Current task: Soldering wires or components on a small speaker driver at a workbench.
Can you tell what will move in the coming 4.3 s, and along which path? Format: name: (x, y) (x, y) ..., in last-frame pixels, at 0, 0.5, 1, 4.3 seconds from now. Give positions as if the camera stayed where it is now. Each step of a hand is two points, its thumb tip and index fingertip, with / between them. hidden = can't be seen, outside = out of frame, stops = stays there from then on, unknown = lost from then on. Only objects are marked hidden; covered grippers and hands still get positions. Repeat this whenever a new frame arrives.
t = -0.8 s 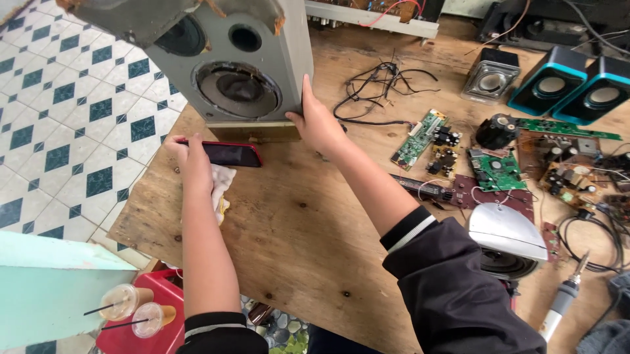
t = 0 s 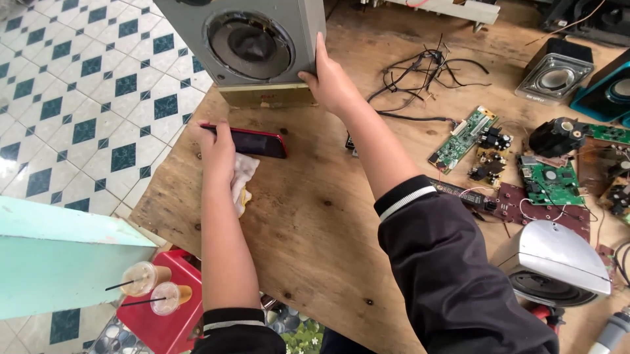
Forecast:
red-cased smartphone: (248, 142) (245, 140) (237, 108) (281, 128)
large gray speaker cabinet: (252, 34) (265, 14) stops
left hand: (220, 121)/(217, 126) (224, 116)/(210, 121) (201, 109)/(195, 106) (551, 288)/(552, 230)
right hand: (301, 73)/(322, 31) (264, 158)/(276, 127) (267, 114)/(265, 100) outside

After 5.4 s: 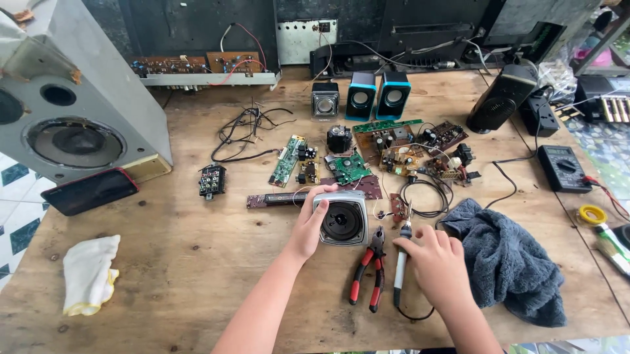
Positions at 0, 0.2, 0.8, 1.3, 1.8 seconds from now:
small silver speaker: (341, 219) (338, 217) (312, 197) (323, 208) (348, 227)
gray and white soldering iron: (403, 251) (428, 249) (426, 223) stops
left hand: (325, 199)/(336, 190) (320, 197)/(332, 190) (284, 180)/(315, 181) (306, 202)/(313, 185) (342, 229)/(345, 200)
right hand: (422, 259)/(398, 242) (439, 260)/(424, 239) (434, 228)/(423, 217) (351, 281)/(373, 248) (342, 235)/(352, 180)

